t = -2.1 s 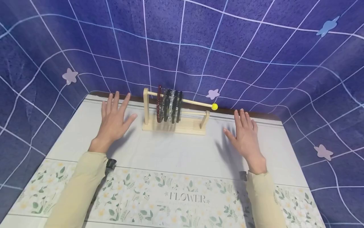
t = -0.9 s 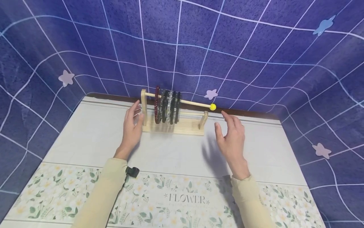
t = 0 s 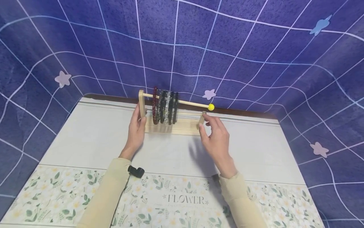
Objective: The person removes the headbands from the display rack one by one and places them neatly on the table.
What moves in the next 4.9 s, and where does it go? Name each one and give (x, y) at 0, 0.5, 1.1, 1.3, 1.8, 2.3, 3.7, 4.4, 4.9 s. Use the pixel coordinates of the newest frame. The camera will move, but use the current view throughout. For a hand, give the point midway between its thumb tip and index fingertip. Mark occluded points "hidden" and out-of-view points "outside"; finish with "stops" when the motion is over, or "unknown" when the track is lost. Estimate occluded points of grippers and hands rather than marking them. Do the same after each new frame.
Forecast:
black toothed headband: (175, 108) (175, 108) (175, 108) (175, 108) (175, 107) (176, 107) (184, 107) (187, 108) (190, 108)
right hand: (197, 119) (187, 118) (176, 117) (174, 115) (171, 116) (171, 117) (182, 115) (187, 114) (191, 113)

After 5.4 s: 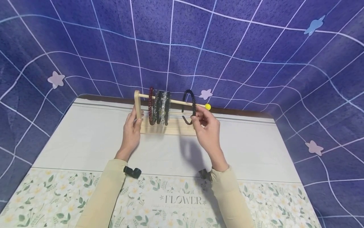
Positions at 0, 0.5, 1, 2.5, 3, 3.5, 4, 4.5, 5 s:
black toothed headband: (189, 107) (191, 107) (197, 104) (215, 103) (220, 108) (224, 114) (223, 118) (220, 122) (217, 125)
right hand: (190, 112) (193, 112) (198, 110) (217, 109) (221, 114) (226, 122) (225, 129) (222, 134) (221, 137)

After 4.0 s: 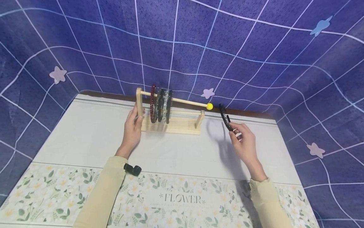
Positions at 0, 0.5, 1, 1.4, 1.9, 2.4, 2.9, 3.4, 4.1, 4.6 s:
black toothed headband: (225, 118) (222, 121) (219, 125) (217, 128) (214, 129) stops
right hand: (226, 129) (224, 134) (223, 137) (222, 139) (219, 139) (215, 140) (213, 141) (215, 139) (216, 132) (208, 131)

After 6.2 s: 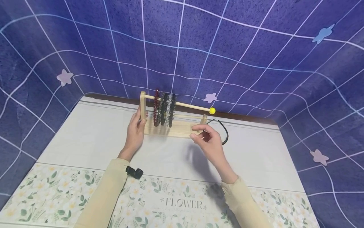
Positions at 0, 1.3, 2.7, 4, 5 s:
thicker black toothed headband: (172, 110) (172, 110) (172, 110) (181, 109) (189, 104)
right hand: (188, 132) (174, 122) (167, 118) (177, 117) (188, 113)

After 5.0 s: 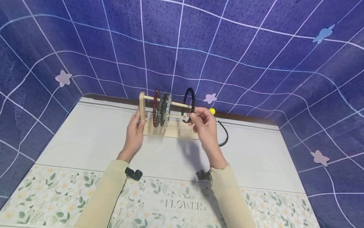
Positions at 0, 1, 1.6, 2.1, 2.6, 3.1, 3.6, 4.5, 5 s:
thicker black toothed headband: (189, 105) (196, 103) (204, 102) (211, 103) (217, 103) (223, 105) (225, 109) (232, 122) (233, 126)
right hand: (188, 114) (196, 113) (204, 112) (211, 112) (217, 113) (223, 114) (225, 118) (232, 131) (234, 136)

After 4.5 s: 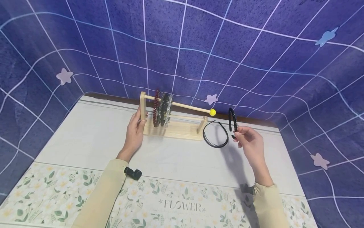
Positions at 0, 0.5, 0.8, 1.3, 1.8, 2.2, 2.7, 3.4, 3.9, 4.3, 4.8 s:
thicker black toothed headband: (233, 123) (234, 127) (235, 130) (239, 133) (239, 136) (240, 137) (243, 136) (241, 138) stops
right hand: (232, 132) (235, 137) (238, 140) (243, 143) (244, 147) stops

